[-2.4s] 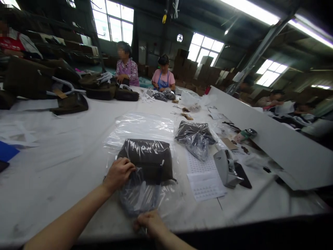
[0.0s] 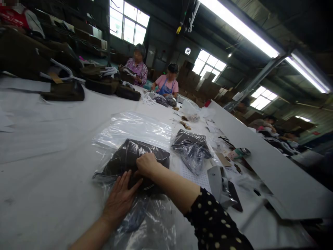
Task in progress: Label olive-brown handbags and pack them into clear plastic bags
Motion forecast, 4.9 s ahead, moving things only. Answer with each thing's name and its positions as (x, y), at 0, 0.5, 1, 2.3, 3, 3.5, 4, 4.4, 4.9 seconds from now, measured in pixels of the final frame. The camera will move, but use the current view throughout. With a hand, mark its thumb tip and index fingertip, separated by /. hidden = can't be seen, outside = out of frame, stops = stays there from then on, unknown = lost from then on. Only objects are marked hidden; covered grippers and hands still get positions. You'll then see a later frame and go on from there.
olive-brown handbag in clear plastic bag: (136, 174) (140, 176) (139, 183) (130, 196) hidden hidden (136, 188) (133, 195) (133, 194)
strip of clear tape: hidden hidden hidden hidden (237, 199) (234, 198) (218, 194) (117, 196) hidden
left hand: (135, 191)/(142, 179) (140, 187)/(144, 176) outside (118, 217)/(124, 198) unknown
right hand: (136, 171)/(141, 164) (171, 216)/(161, 215) (166, 234)/(158, 230) (132, 200)/(126, 195) (248, 198)/(255, 197) (239, 192)/(240, 194) (216, 193)/(218, 200) (114, 203)/(123, 196) (158, 157)/(164, 144)

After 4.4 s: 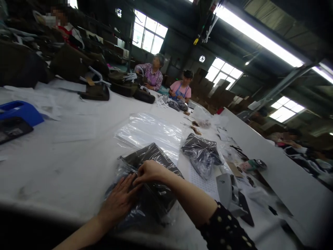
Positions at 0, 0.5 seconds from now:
left hand: (135, 197)/(143, 185) (127, 190)/(131, 177)
right hand: (134, 185)/(140, 181) (170, 154)/(176, 143)

